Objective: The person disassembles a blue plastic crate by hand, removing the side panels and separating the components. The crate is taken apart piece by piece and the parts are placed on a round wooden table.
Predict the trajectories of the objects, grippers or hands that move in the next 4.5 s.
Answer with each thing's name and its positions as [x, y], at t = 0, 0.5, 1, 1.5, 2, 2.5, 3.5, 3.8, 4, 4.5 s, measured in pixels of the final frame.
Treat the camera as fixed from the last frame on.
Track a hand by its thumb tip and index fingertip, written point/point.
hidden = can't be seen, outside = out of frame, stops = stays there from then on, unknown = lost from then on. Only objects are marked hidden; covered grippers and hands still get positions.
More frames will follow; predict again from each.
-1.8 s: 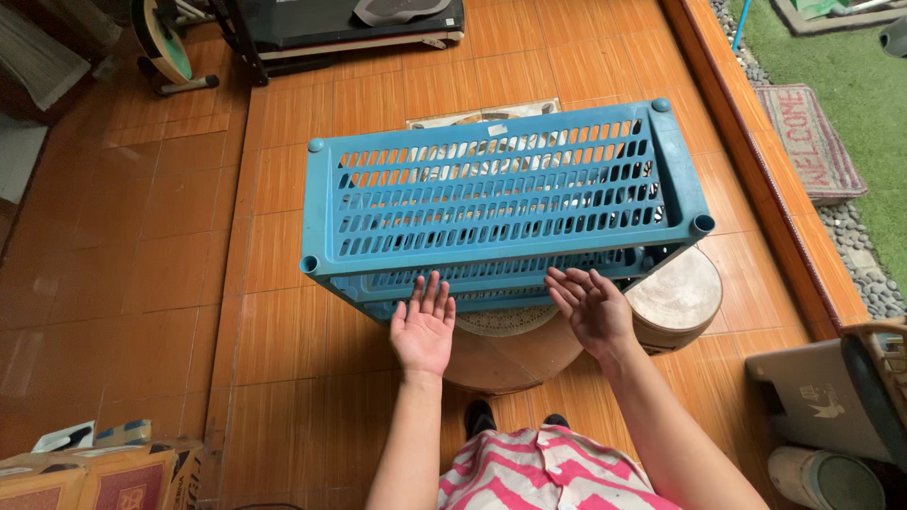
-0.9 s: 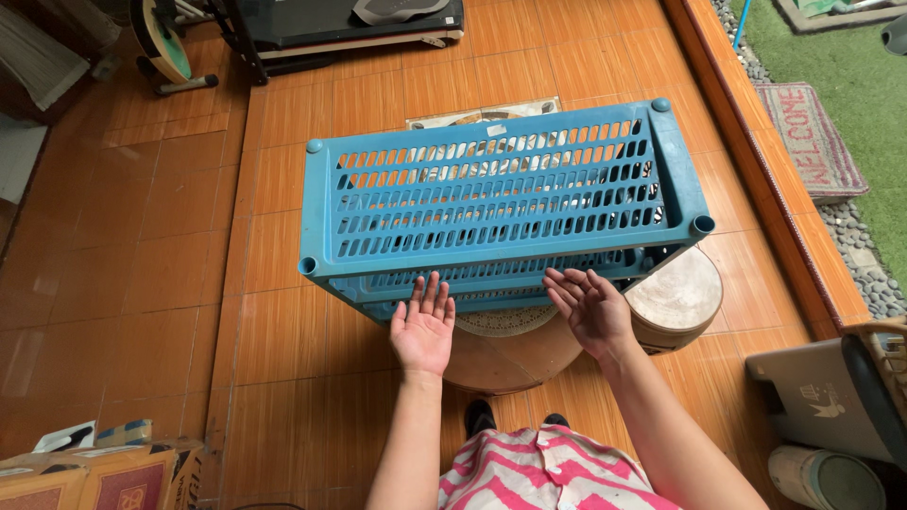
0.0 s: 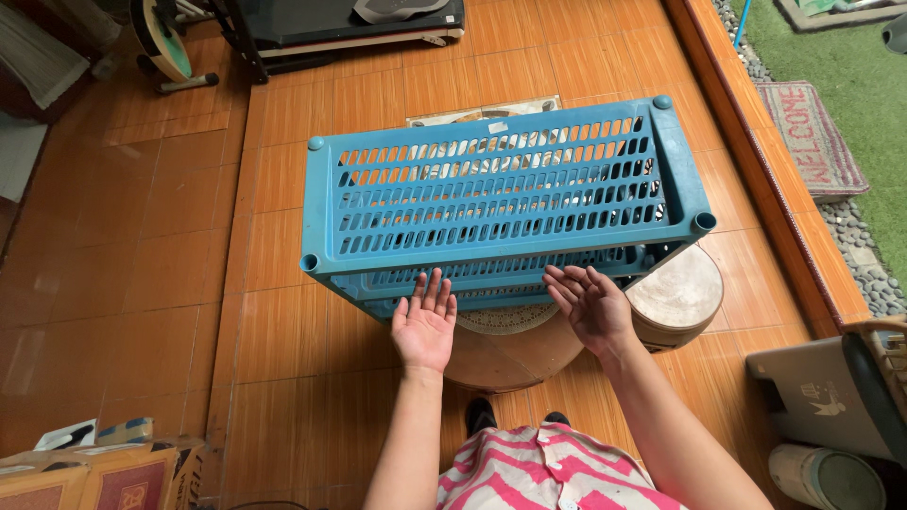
left hand: [404, 298]/[423, 276] [408, 296]/[427, 277] [424, 283]/[438, 265] [452, 279]/[470, 265] [546, 290]/[565, 276] [646, 289]/[646, 276] [665, 279]/[667, 264] [667, 281]/[665, 269] [668, 281]/[663, 273] [719, 314]/[686, 319]
right hand: [592, 267]/[566, 269] [594, 270]/[569, 272] [601, 271]/[574, 270] [624, 280]/[597, 274] [704, 262]/[682, 257] [723, 247]/[730, 227] [694, 255]/[704, 216] [698, 254]/[707, 216] [700, 250]/[708, 213] [724, 214]/[730, 191]

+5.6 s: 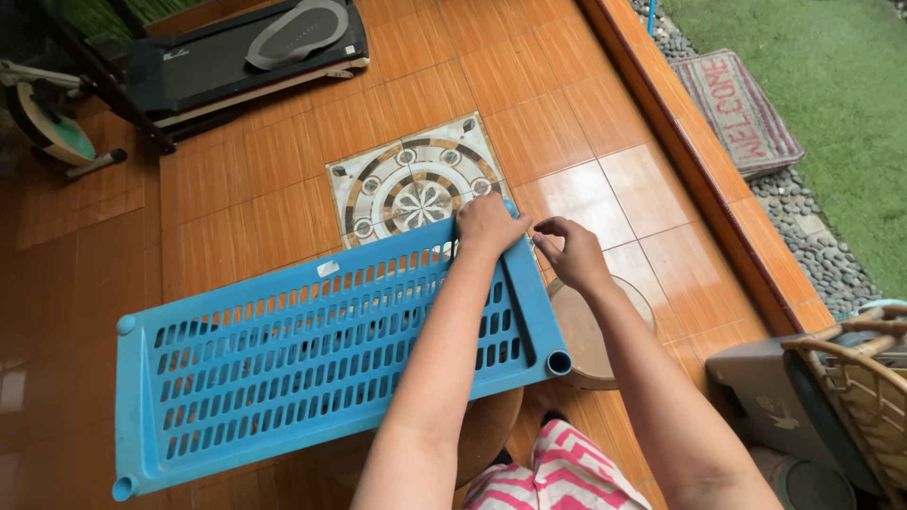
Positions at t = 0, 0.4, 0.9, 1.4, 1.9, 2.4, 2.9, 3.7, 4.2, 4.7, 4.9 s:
blue slotted plastic shelf panel with white sticker: [337, 354] [322, 359] [324, 365] [328, 365] [324, 352] [323, 357] [321, 370] [319, 376] [320, 379] [327, 363] [314, 369]
left hand: [525, 218]/[496, 210] [518, 225]/[492, 215] [517, 221]/[491, 216] [519, 222]/[493, 225] [517, 216]/[484, 212] [552, 282]/[539, 259] [551, 422]/[547, 408] [541, 415]/[540, 417] [476, 443]/[480, 430] [297, 461]/[295, 441] [311, 459]/[312, 450]
right hand: [533, 239]/[540, 228] [518, 239]/[512, 219] [509, 238]/[494, 232] [502, 233]/[489, 233] [518, 225]/[514, 232] [538, 319]/[534, 318] [556, 312]/[539, 317] [546, 411]/[546, 378] [506, 444]/[494, 405] [468, 429]/[449, 409] [461, 427]/[443, 404]

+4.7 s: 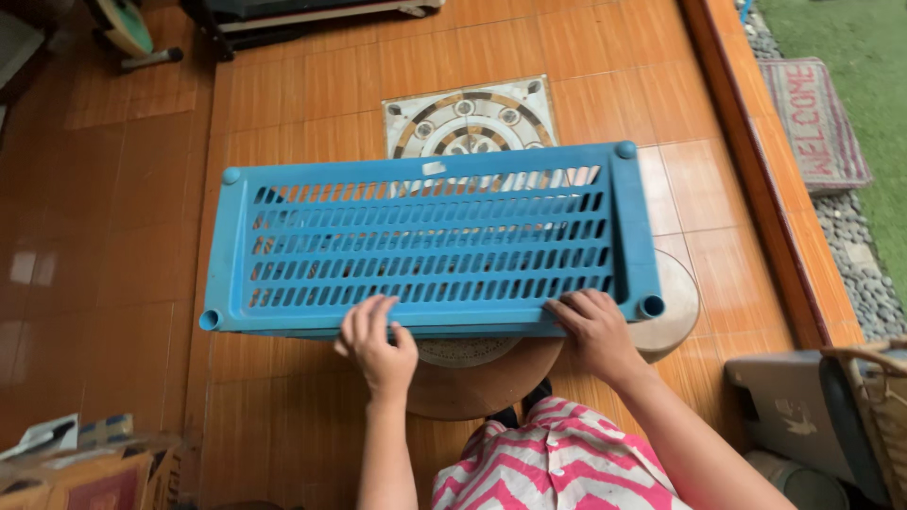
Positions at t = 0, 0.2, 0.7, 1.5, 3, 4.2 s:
blue slotted plastic shelf panel with white sticker: [432, 245] [423, 245] [424, 256] [453, 247] [487, 252] [465, 257]
left hand: [396, 323]/[398, 304] [409, 323]/[413, 315] [365, 359]/[361, 347] [272, 357]/[238, 345] [252, 226]/[253, 205] [251, 378]/[241, 346]
right hand: [564, 324]/[551, 301] [559, 320]/[548, 295] [468, 346]/[461, 316] [257, 370]/[204, 355] [220, 214]/[259, 192] [207, 213]/[255, 205]

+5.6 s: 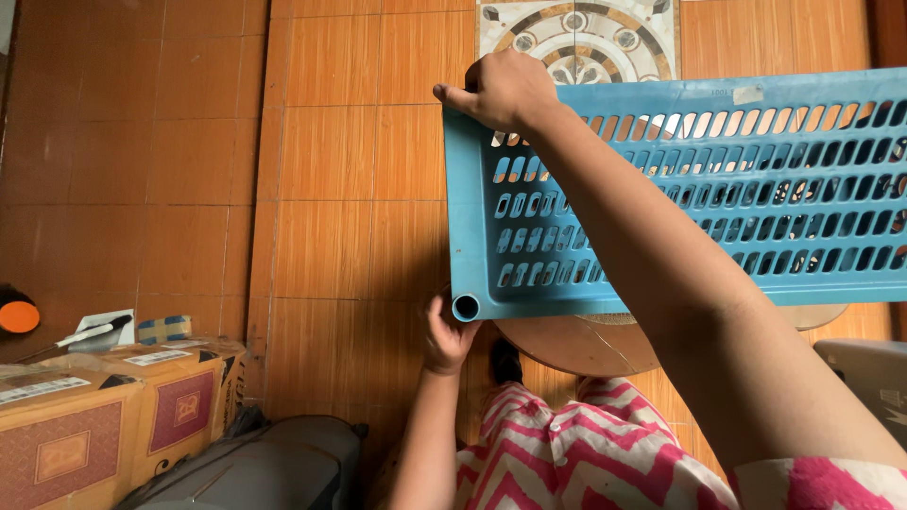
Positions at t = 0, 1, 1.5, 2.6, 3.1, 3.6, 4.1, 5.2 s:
blue slotted plastic shelf panel with white sticker: [730, 195] [720, 199] [708, 198] [694, 189] [710, 190] [746, 187] [711, 189] [697, 182]
left hand: [477, 315]/[440, 295] [450, 313]/[426, 292] [428, 300]/[409, 286] [878, 257]/[869, 246] [898, 254]/[889, 249] outside outside [679, 278]/[650, 259]
right hand: [441, 93]/[486, 110] [708, 296]/[744, 264] [849, 281]/[874, 259] outside outside outside [874, 90]/[886, 92] outside

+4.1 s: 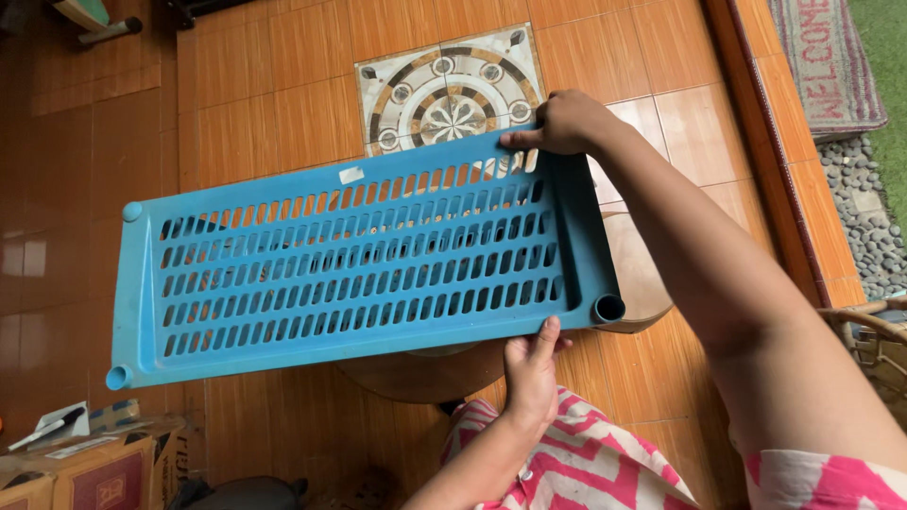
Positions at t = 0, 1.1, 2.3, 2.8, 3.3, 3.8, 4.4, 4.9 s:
blue slotted plastic shelf panel with white sticker: [360, 265] [372, 244] [353, 183] [631, 261] [818, 363] [721, 346] [664, 272] [643, 268]
left hand: [551, 320]/[554, 315] [351, 346]/[343, 329] [341, 364]/[313, 327] [511, 411]/[501, 353] [766, 446]/[764, 403] [725, 351]/[717, 330] [637, 382]/[622, 355] [633, 401]/[628, 381]
right hand: [504, 147]/[548, 136] [515, 125]/[566, 109] [421, 433]/[408, 363] outside/[608, 486] outside outside [725, 384]/[746, 386] [675, 370]/[676, 380]

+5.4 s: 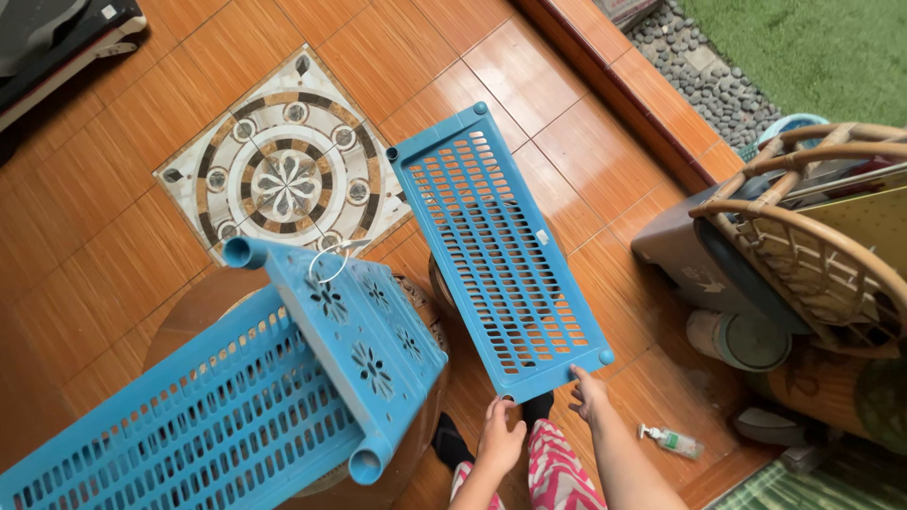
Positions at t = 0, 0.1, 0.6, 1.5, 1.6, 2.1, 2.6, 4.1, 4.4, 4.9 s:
left hand: [522, 423]/[512, 405] [522, 425]/[513, 408] [430, 457]/[424, 437] [382, 411]/[383, 389] [387, 407]/[388, 388] [385, 417]/[389, 395] [371, 423]/[375, 410] [354, 421]/[321, 388] [251, 325]/[239, 304] [237, 265]/[245, 239]
right hand: [567, 356]/[575, 368] [574, 366]/[586, 378] [503, 396]/[499, 363] [368, 423]/[385, 410] [377, 421]/[393, 408] [380, 432]/[395, 412] [418, 402]/[428, 375] [450, 402]/[457, 380] [433, 348]/[437, 331] [363, 277]/[363, 264]

